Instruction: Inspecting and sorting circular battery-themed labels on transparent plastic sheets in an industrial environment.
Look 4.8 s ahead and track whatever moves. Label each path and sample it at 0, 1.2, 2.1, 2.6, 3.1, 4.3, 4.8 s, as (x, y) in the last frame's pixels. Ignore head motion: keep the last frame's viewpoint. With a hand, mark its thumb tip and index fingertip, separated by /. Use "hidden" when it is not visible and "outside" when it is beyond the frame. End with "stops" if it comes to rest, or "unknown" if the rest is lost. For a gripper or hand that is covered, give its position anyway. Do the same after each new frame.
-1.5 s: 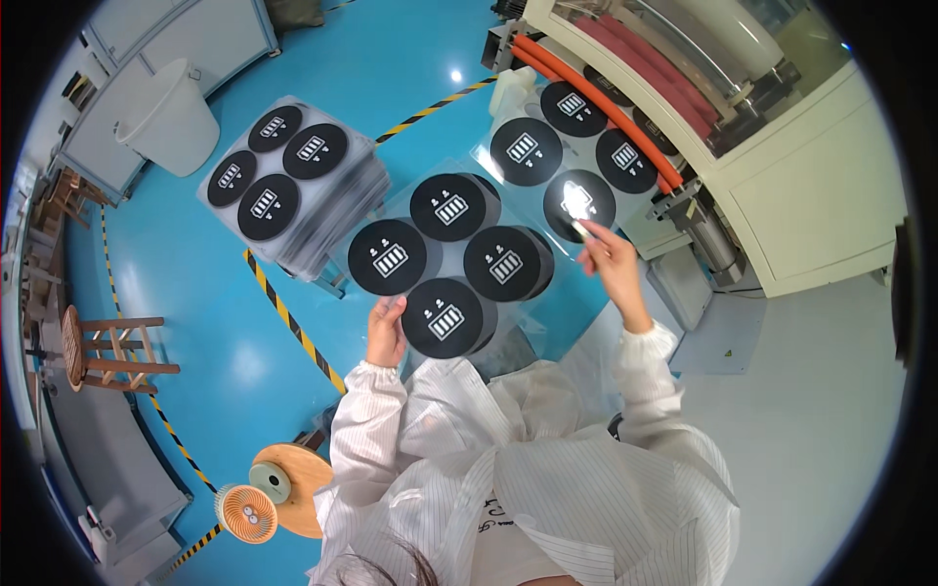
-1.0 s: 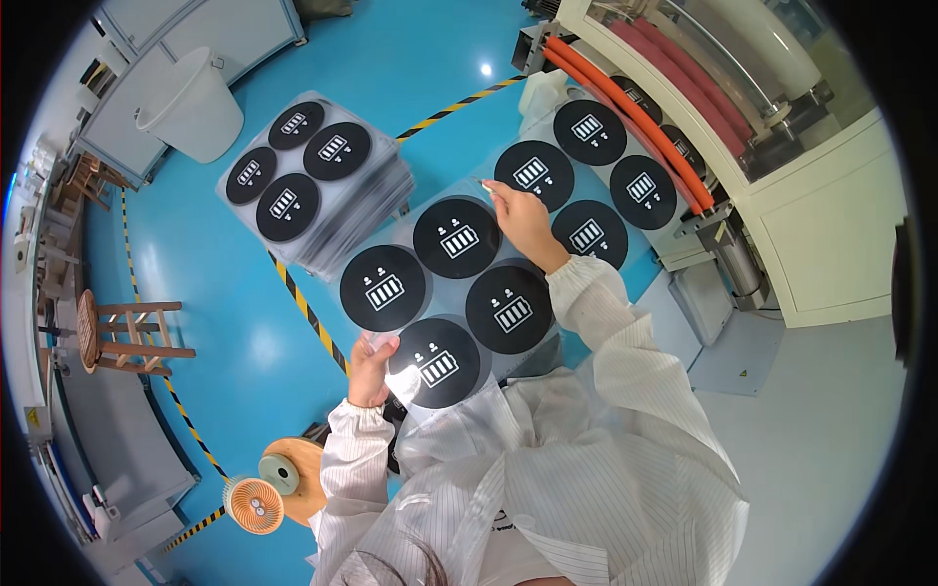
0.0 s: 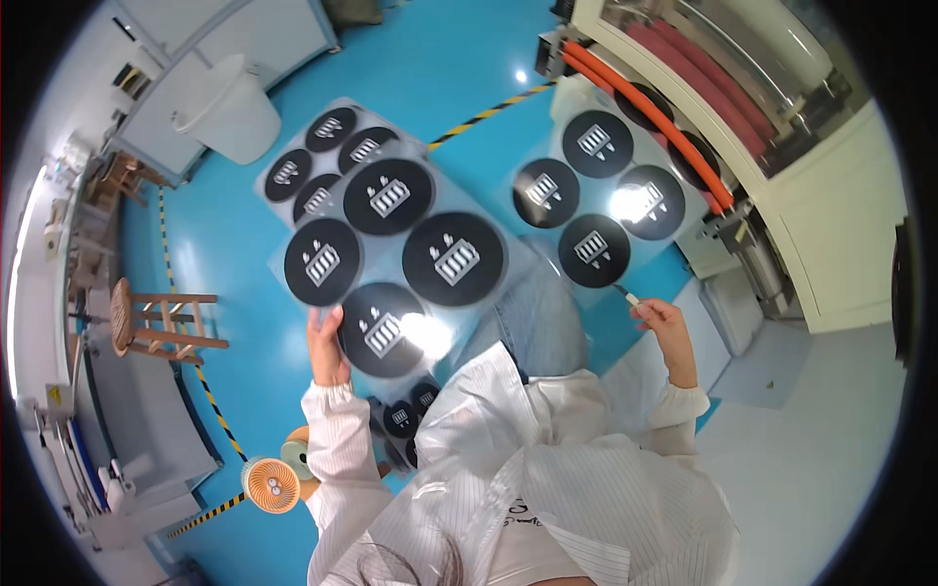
small white-handled knife: (630, 297) (667, 184) (599, 100) (601, 100) (622, 120) (543, 220) (479, 210)
clear sheet with four black battery labels: (388, 264) (325, 170) stops
clear sheet with four black battery labels: (595, 195) (637, 182) (620, 152) (619, 148) (652, 150) (485, 278) (426, 326)
left hand: (337, 308)/(326, 284) (579, 260)/(562, 226) (586, 261)/(577, 233) (587, 259)/(573, 224) (592, 259)/(583, 229) (433, 332)/(451, 302) (440, 326)/(453, 331)
right hand: (635, 310)/(626, 309) (670, 195)/(665, 190) (611, 104)/(603, 99) (614, 107)/(605, 102) (630, 124)/(622, 121) (553, 216)/(547, 223) (494, 228)/(493, 222)

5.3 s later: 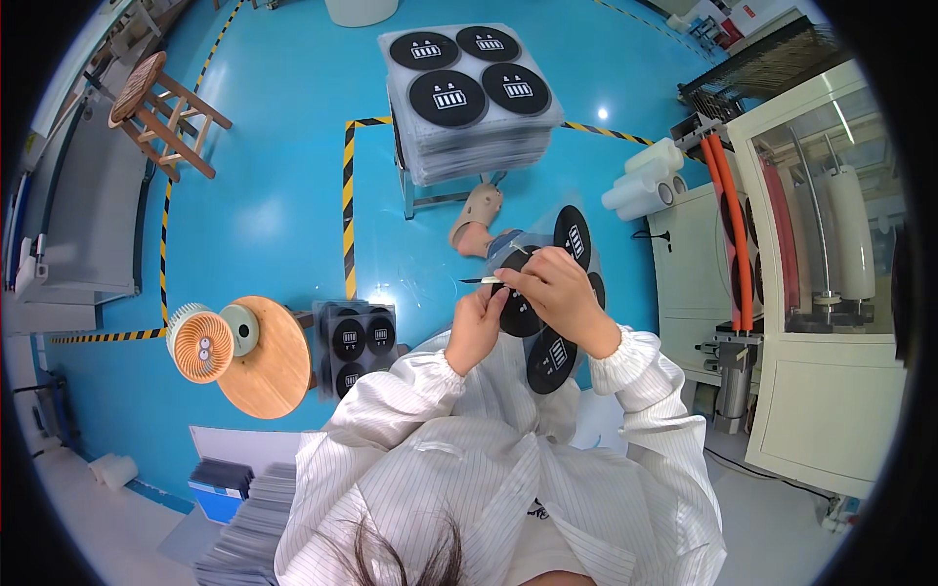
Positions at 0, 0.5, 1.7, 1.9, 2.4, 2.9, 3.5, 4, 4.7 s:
small white-handled knife: (488, 280) (537, 221) (457, 266) (478, 243) (482, 187) (687, 228) (670, 261) (624, 294) (612, 324)
clear sheet with four black battery labels: (551, 300) (542, 312) (530, 279) (530, 275) (526, 238) (534, 98) (478, 75) (501, 77) (501, 77)
left hand: (503, 290)/(507, 301) (470, 312)/(468, 324) (462, 288)/(463, 289) (453, 289)/(457, 293) (445, 273)/(440, 246) (446, 138)/(411, 107) (453, 132)/(420, 97) (407, 283)/(403, 267) (348, 374)/(333, 361)
right hand: (522, 284)/(505, 274) (560, 226)/(545, 215) (491, 275)/(466, 261) (499, 253)/(481, 239) (499, 203)/(488, 178) (686, 237)/(684, 224) (673, 275)/(671, 259) (629, 307)/(619, 301) (614, 334)/(605, 326)

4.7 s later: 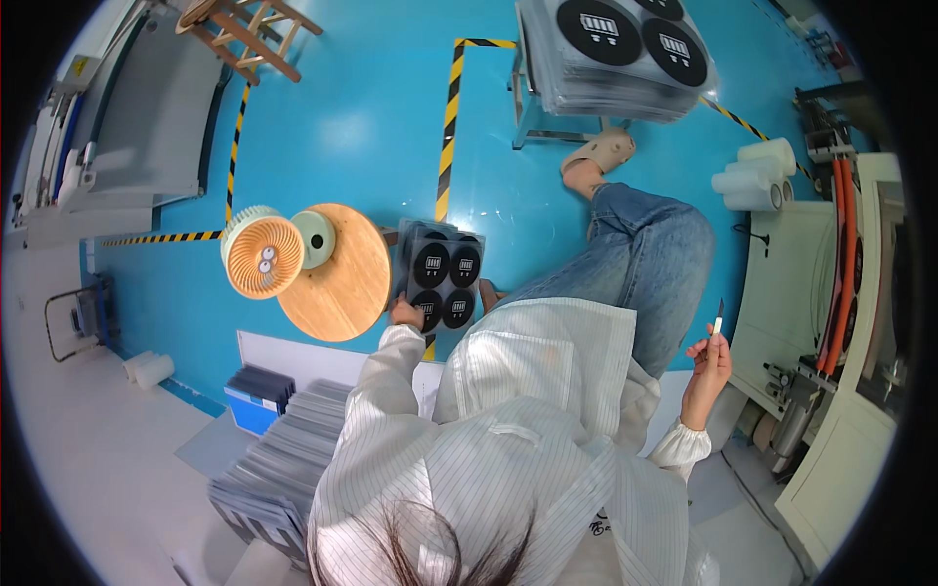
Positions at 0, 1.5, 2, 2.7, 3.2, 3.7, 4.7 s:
small white-handled knife: (717, 325) (688, 190) (688, 201) (732, 237) (810, 446) (675, 253) (648, 223)
long clear sheet with eight black battery labels: (444, 286) outside outside hidden (680, 227) (626, 299) (607, 293)
left hand: (415, 307)/(401, 291) outside outside unknown
right hand: (717, 337)/(709, 325) (693, 194)/(684, 190) (691, 205)/(681, 201) (735, 251)/(723, 242) (805, 448)/(810, 433) (675, 264)/(679, 245) (647, 234)/(647, 218)

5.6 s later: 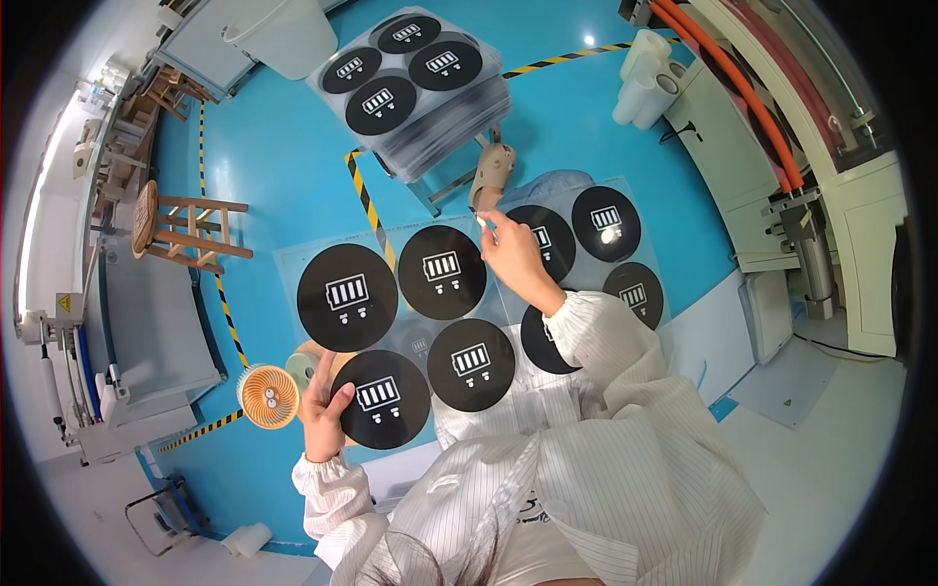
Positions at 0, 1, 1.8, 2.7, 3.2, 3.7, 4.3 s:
small white-handled knife: (481, 221) (480, 244) (474, 239) (393, 77) (399, 87) stops
long clear sheet with eight black battery labels: (495, 305) (487, 305) (484, 307) (500, 301) (487, 241) (515, 251) (515, 249)
clear sheet with four black battery labels: hidden hidden hidden hidden hidden (647, 440) (675, 457)
left hand: (351, 389)/(334, 351) (347, 399)/(329, 361) (343, 401)/(321, 362) (364, 398)/(340, 362) (370, 325)/(354, 288) (429, 339)/(408, 294) (406, 324)/(386, 281)
right hand: (485, 230)/(483, 217) (485, 252)/(479, 241) (480, 244)/(470, 234) (407, 97)/(391, 83) (682, 223)/(684, 210) (600, 441)/(580, 434) (661, 451)/(663, 445)

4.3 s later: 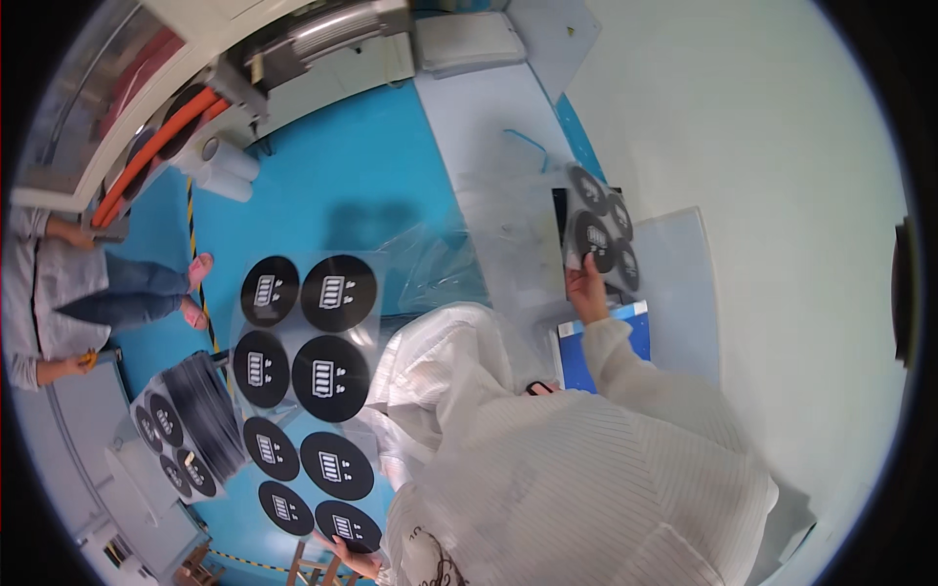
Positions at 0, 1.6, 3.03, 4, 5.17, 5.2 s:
long clear sheet with eight black battery labels: (303, 419) (314, 495) (313, 435) (305, 436) (317, 441) (318, 440)
small orange and green desk fan: outside outside (667, 313) hidden hidden hidden
left hand: (335, 539)/(313, 529) (369, 539)/(350, 524) (334, 510)/(321, 480) (336, 546)/(318, 536) (368, 551)/(356, 543) (367, 551)/(356, 542)
right hand: (584, 254)/(578, 249) outside (669, 320)/(688, 308) (595, 342)/(602, 326) (188, 471)/(187, 469) (187, 471)/(185, 470)

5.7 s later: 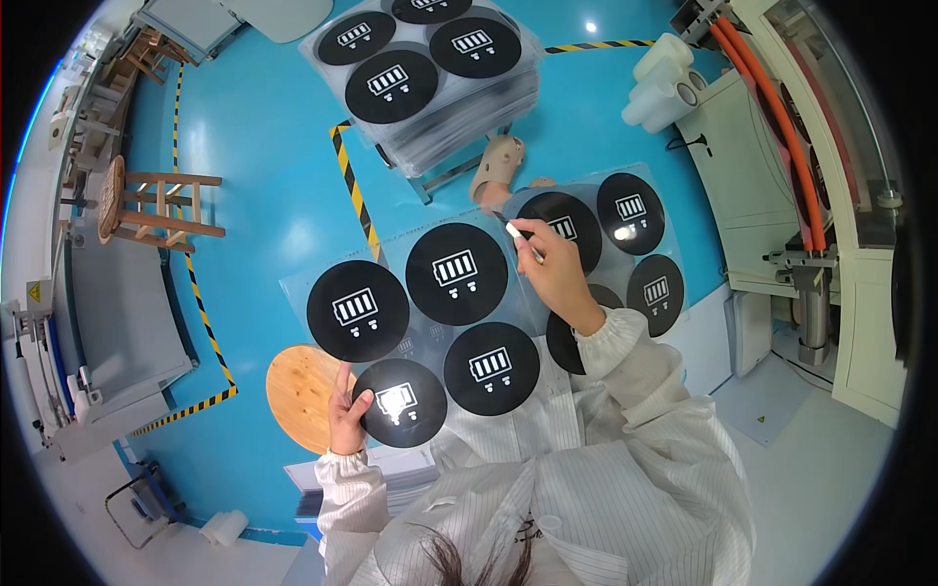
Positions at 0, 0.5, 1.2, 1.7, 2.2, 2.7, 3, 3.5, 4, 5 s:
small white-handled knife: (514, 231) (514, 237) (487, 244) (527, 180) (528, 171) (518, 274) (504, 268) (487, 255) (493, 268) (495, 333)
long clear sheet with eight black battery labels: (520, 305) (521, 310) (498, 304) (532, 324) (537, 326) (526, 325) (519, 332) (518, 332) (515, 342) (517, 387)
left hand: (372, 396)/(350, 358) (372, 400)/(349, 363) (361, 407)/(338, 370) (373, 403)/(354, 366) (483, 242)/(502, 215) (470, 241)/(524, 228) (460, 245)/(515, 232) (459, 247)/(512, 232) (483, 254)/(512, 232) (482, 185)/(461, 185)
right hand: (521, 242)/(516, 226) (517, 247)/(515, 232) (489, 254)/(486, 237) (542, 194)/(535, 174) (536, 189)/(528, 170) (527, 287)/(526, 261) (511, 280)/(509, 256) (497, 271)/(495, 247) (502, 297)/(501, 272) (509, 356)/(503, 335)

